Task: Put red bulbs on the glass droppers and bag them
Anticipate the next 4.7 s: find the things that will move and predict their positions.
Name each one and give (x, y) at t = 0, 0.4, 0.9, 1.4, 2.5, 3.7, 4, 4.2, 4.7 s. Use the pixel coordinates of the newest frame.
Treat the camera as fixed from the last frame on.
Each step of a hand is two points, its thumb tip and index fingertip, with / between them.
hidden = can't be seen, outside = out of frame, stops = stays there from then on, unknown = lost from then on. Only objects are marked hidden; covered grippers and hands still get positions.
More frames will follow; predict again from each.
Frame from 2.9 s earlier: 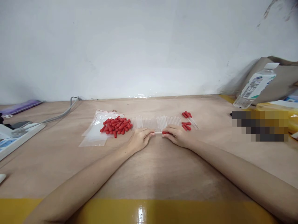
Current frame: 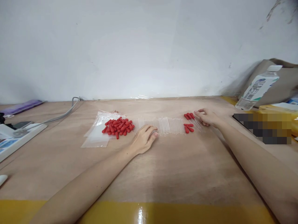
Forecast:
red rubber bulb: (189, 125) (188, 124) (186, 114) (177, 129) (171, 133) (171, 137) (172, 134) stops
clear glass dropper tube: hidden hidden hidden (159, 124) (159, 134) stops
left hand: (156, 134)/(159, 131) (154, 130)/(155, 128) (152, 127)/(152, 125) (161, 121)/(156, 122) (155, 136)/(160, 133) (154, 137)/(161, 135) (154, 137)/(160, 133) (156, 137)/(161, 135) (157, 137)/(161, 134)
right hand: (194, 112)/(197, 112) (187, 124)/(188, 126) (185, 115)/(186, 116) (176, 131)/(174, 127) (171, 135)/(164, 133) (169, 138)/(165, 138) (171, 135)/(166, 134) stops

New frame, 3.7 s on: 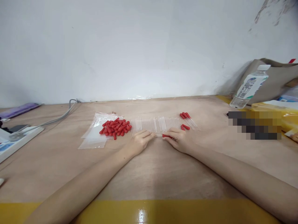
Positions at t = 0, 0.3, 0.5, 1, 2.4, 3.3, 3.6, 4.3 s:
red rubber bulb: (166, 136) (167, 133) (167, 134) (166, 134) (166, 135) (165, 134) (168, 125) (183, 115)
left hand: (151, 137)/(157, 135) (151, 136)/(157, 133) (152, 137)/(157, 134) (154, 137)/(157, 134) (155, 137)/(157, 135) (151, 136)/(160, 134) (156, 138)/(158, 126) (154, 137)/(157, 128)
right hand: (166, 137)/(162, 137) (168, 134)/(163, 134) (166, 135)/(163, 136) (166, 135)/(161, 135) (165, 138)/(161, 137) (166, 136)/(164, 134) (169, 126)/(166, 121) (183, 113)/(181, 109)

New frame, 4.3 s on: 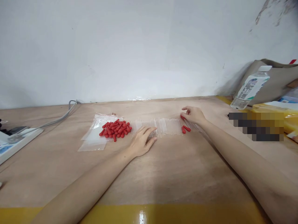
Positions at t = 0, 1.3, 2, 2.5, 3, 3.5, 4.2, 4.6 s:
red rubber bulb: (187, 129) (172, 131) (168, 132) (168, 134) (167, 137) stops
clear glass dropper tube: hidden (157, 126) (157, 133) (157, 135) (157, 136) stops
left hand: (155, 138)/(157, 129) (160, 121)/(155, 123) (151, 136)/(156, 134) (151, 137)/(159, 135) (151, 138)/(159, 137) (152, 138)/(158, 136) (153, 138)/(157, 135) (155, 139)/(158, 136)
right hand: (183, 114)/(182, 110) (173, 132)/(173, 132) (167, 134)/(163, 133) (165, 136)/(163, 137) (166, 138)/(162, 139) (165, 137)/(164, 138) (167, 137)/(164, 137) (165, 139)/(163, 138)

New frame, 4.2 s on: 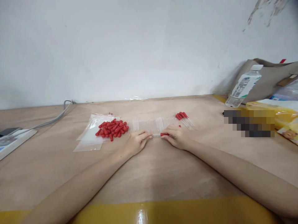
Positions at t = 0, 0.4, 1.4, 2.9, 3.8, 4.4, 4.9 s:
red rubber bulb: (164, 134) (163, 136) (162, 136) (181, 113) (183, 115) hidden hidden
red rubber bulb: (180, 126) (180, 126) (180, 126) (180, 126) (180, 126) (179, 128) (172, 126)
right hand: (163, 136)/(161, 136) (161, 137)/(159, 137) (161, 138)/(159, 138) (178, 113)/(180, 109) (182, 107)/(186, 114) (179, 126)/(180, 128) (173, 129)/(172, 127)

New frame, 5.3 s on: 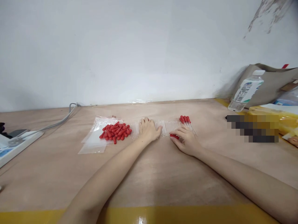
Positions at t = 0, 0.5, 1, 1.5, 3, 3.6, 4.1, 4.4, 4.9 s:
red rubber bulb: (174, 136) (173, 137) (172, 135) (166, 138) (167, 140) (168, 140) (167, 142) (167, 141) (170, 134)
clear glass dropper tube: hidden (159, 127) (154, 129) (156, 138) (157, 141) (157, 141) (157, 142) (157, 142) (160, 139)
left hand: (162, 126)/(154, 126) (161, 125)/(155, 125) (153, 131)/(154, 131) (151, 140)/(155, 137) (153, 143)/(158, 140) (153, 142)/(157, 139) (154, 143)/(158, 142) (155, 143)/(158, 141) (156, 144)/(158, 135)
right hand: (173, 137)/(169, 135) (173, 138)/(169, 136) (172, 136)/(168, 135) (167, 140)/(162, 138) (166, 141)/(162, 140) (167, 141)/(163, 141) (165, 143)/(162, 143) (164, 144)/(161, 143) (167, 137)/(166, 133)

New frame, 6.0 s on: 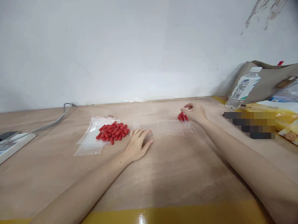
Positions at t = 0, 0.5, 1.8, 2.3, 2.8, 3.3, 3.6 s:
red rubber bulb: (187, 106) (182, 114) stops
red rubber bulb: hidden hidden (121, 126) (137, 123) (149, 133) (149, 136) (151, 140)
clear glass dropper tube: hidden (181, 128) (159, 134) (160, 131) (160, 133) (159, 136) (160, 139)
left hand: (151, 141)/(152, 133) (151, 141)/(152, 134) (127, 125)/(122, 125) (135, 125)/(137, 121) (147, 134)/(149, 135) (151, 137)/(153, 136) (153, 142)/(156, 141)
right hand: (182, 111)/(184, 110) (184, 128)/(185, 131) (167, 134)/(162, 133) (168, 133)/(162, 132) (167, 133)/(164, 133) (164, 136)/(161, 136) (164, 137)/(160, 139)

